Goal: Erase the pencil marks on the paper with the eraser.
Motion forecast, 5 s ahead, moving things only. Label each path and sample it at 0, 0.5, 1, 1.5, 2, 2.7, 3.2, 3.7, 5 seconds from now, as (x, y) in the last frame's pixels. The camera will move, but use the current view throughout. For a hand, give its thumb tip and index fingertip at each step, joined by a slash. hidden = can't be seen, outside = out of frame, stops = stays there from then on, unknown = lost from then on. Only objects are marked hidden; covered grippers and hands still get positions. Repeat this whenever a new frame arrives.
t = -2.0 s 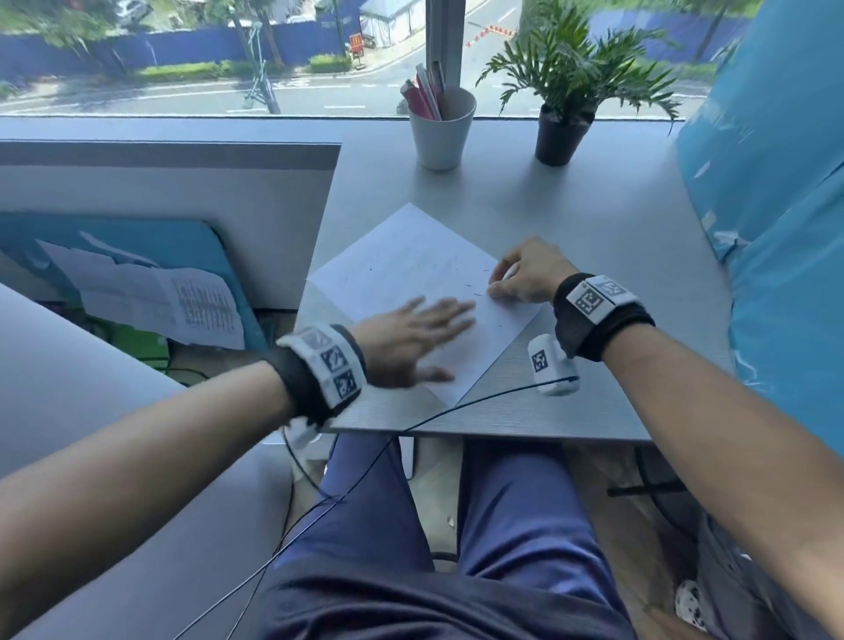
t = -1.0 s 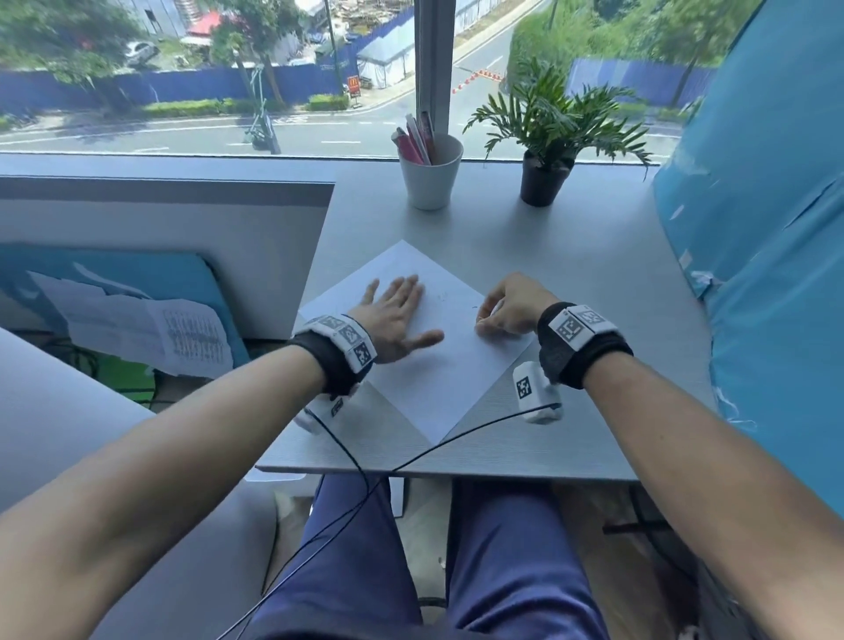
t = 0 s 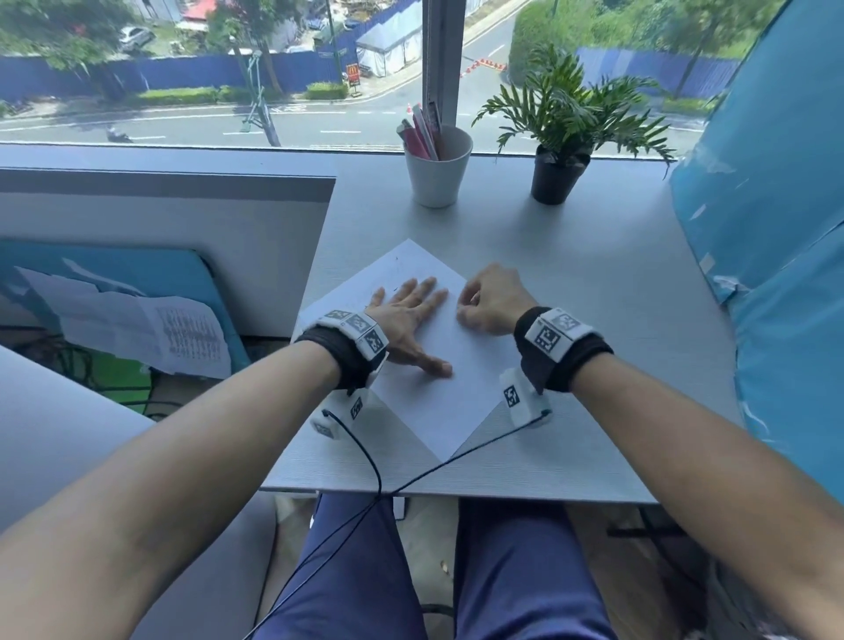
white sheet of paper: (422, 338) (435, 339) (437, 339) (439, 347) stops
left hand: (449, 372)/(443, 287) (458, 360)/(422, 280) (425, 385)/(431, 314) (425, 391)/(442, 319) (426, 392)/(441, 318) (424, 394)/(440, 321) (426, 392)/(441, 320) (422, 396)/(439, 310) (412, 403)/(440, 302)
right hand: (460, 311)/(459, 313) (465, 335)/(465, 335) (457, 345)/(459, 338) (444, 365)/(451, 361) (446, 370)/(455, 366) (446, 344)/(453, 341) (448, 338)/(454, 337) (449, 332)/(455, 330) (444, 326)/(452, 324)

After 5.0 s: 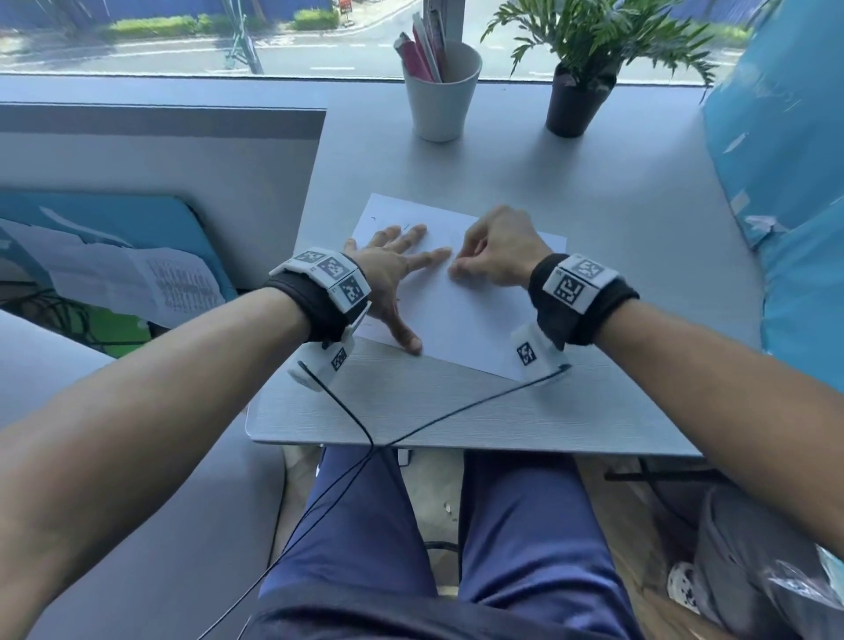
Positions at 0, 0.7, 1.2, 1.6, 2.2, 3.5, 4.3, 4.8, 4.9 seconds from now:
small white eraser: hidden hidden hidden hidden (513, 287) (468, 278) hidden hidden hidden
left hand: (417, 355)/(446, 248) (416, 356)/(445, 251) (415, 357)/(448, 249) (416, 356)/(446, 247) (467, 405)/(478, 334) (459, 349)/(451, 241) (460, 350)/(451, 238) stops
right hand: (450, 273)/(459, 271) (439, 287)/(448, 284) (462, 329)/(472, 326) (470, 341)/(478, 337) (503, 300)/(511, 295) (461, 281)/(469, 280) (453, 274)/(458, 278) (456, 277)/(461, 277) (465, 254)/(471, 252)

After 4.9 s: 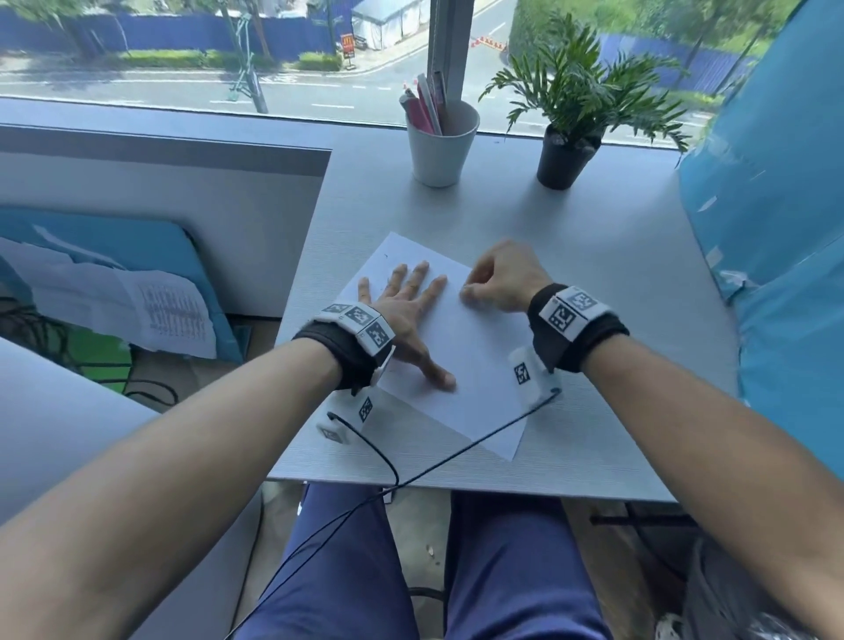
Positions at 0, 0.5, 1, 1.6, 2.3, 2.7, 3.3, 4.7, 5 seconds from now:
small white eraser: hidden hidden hidden (516, 306) (516, 301) (515, 302) (461, 312) (460, 271) (525, 298)
left hand: (452, 388)/(443, 275) (454, 388)/(438, 273) (453, 389)/(439, 274) (448, 376)/(423, 277) (456, 343)/(438, 282) (457, 343)/(445, 268) (457, 366)/(447, 263) (457, 368)/(448, 264) (459, 360)/(450, 267)
right hand: (460, 294)/(465, 293) (455, 293)/(460, 292) (448, 300)/(454, 299) (511, 306)/(516, 306) (510, 306)/(514, 304) (511, 304)/(513, 304) (461, 312)/(461, 310) (456, 276)/(462, 275) (520, 297)/(527, 296)

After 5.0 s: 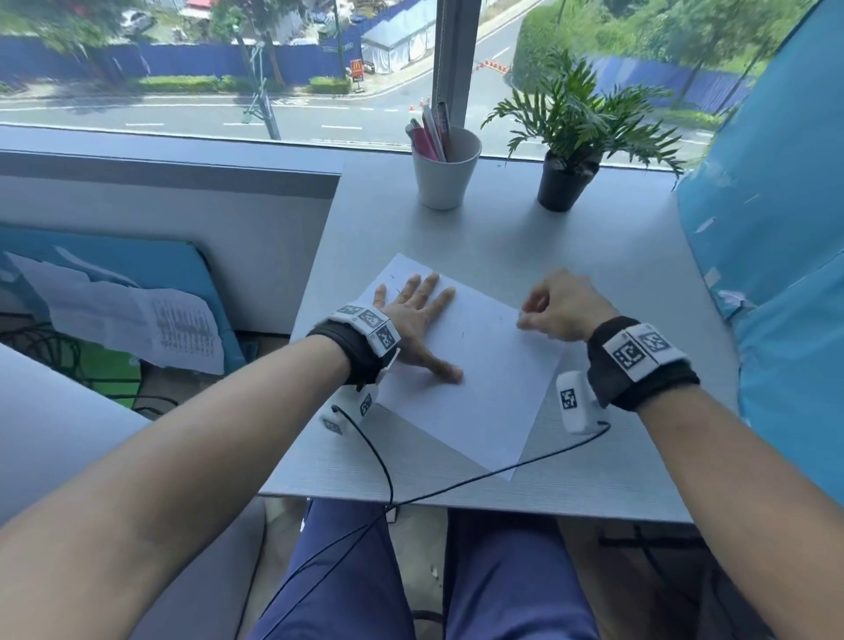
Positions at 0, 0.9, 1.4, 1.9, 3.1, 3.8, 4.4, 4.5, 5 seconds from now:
small white eraser: (524, 318) (529, 325) (529, 324) hidden hidden hidden (423, 322) hidden hidden
left hand: (460, 379)/(451, 288) (450, 393)/(465, 335) (452, 381)/(463, 316) (436, 365)/(416, 273) (437, 369)/(424, 276) (438, 371)/(430, 280) stops
right hand: (518, 317)/(526, 316) (519, 333)/(526, 332) (520, 334)/(526, 332) (461, 300)/(466, 295) (424, 312)/(428, 308) (424, 314)/(427, 310) (428, 323)/(432, 318) (440, 300)/(446, 294) (436, 314)/(443, 307)

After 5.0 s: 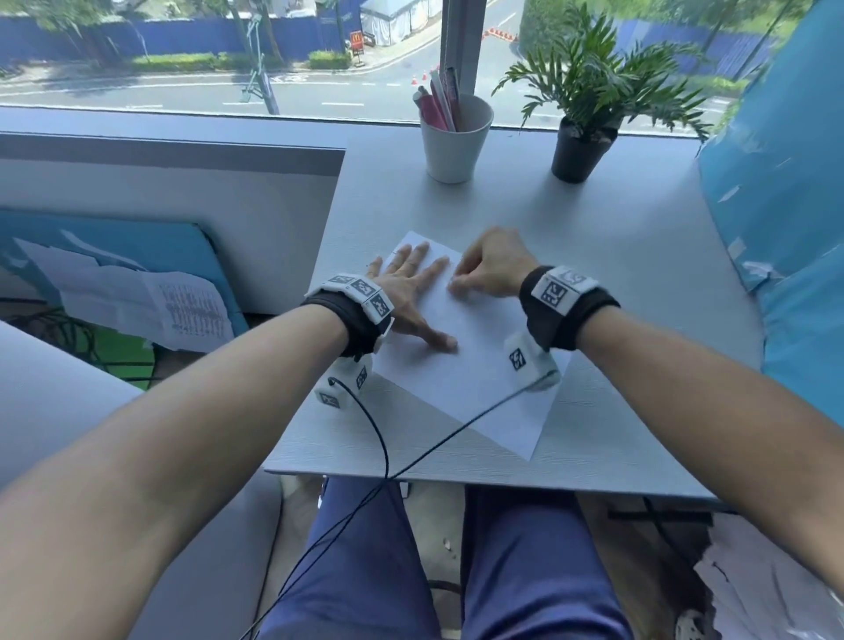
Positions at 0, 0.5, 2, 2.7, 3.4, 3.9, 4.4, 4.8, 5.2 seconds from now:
left hand: (456, 349)/(446, 256) (457, 349)/(446, 254) (449, 292)/(417, 241) (453, 353)/(443, 285) (440, 384)/(412, 280) (440, 385)/(417, 283) (441, 396)/(425, 284) stops
right hand: (450, 289)/(457, 283) (447, 301)/(451, 296) (513, 322)/(518, 318) (514, 323)/(517, 319) (440, 286)/(439, 286) (435, 295)/(440, 295) (431, 322)/(436, 325) (436, 323)/(440, 322) (435, 315)/(441, 310)

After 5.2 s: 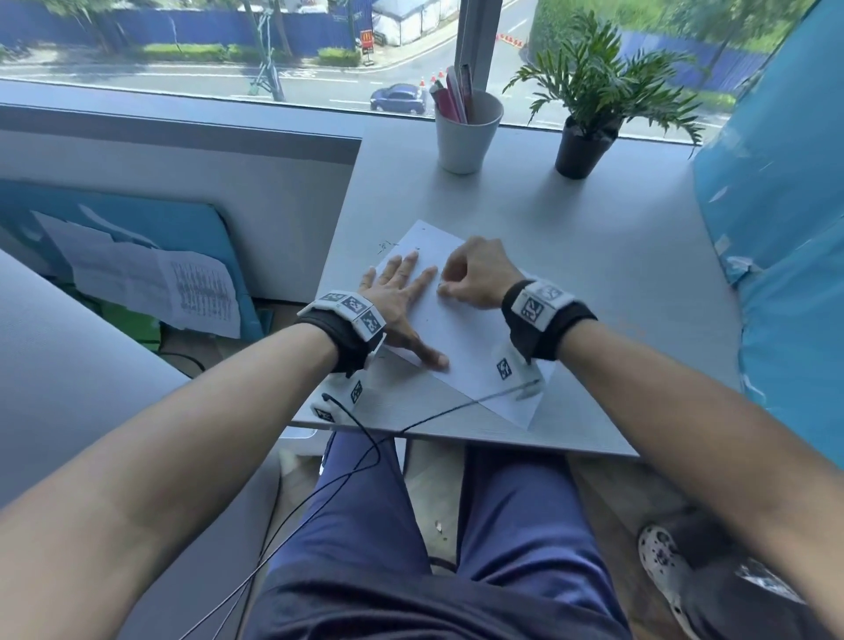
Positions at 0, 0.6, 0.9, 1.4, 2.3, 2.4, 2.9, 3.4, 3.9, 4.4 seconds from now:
white sheet of paper: (462, 321) (462, 321) (462, 321) (462, 321) (486, 323) stops
small white eraser: hidden hidden (526, 313) (524, 313) (544, 309) (549, 313) (549, 314) (466, 318) hidden hidden
left hand: (445, 367)/(434, 265) (446, 370)/(435, 266) (444, 343)/(410, 262) (452, 357)/(450, 299) (442, 313)/(408, 256) (477, 350)/(466, 283) (446, 335)/(432, 267) (450, 381)/(464, 292) stops
right hand: (442, 290)/(448, 287) (452, 313)/(455, 308) (519, 320)/(523, 319) (516, 321)/(522, 318) (533, 318)/(541, 317) (538, 321)/(546, 319) (538, 323)/(547, 320) (465, 319)/(472, 315) (447, 346)/(452, 349) (450, 357)/(455, 349)

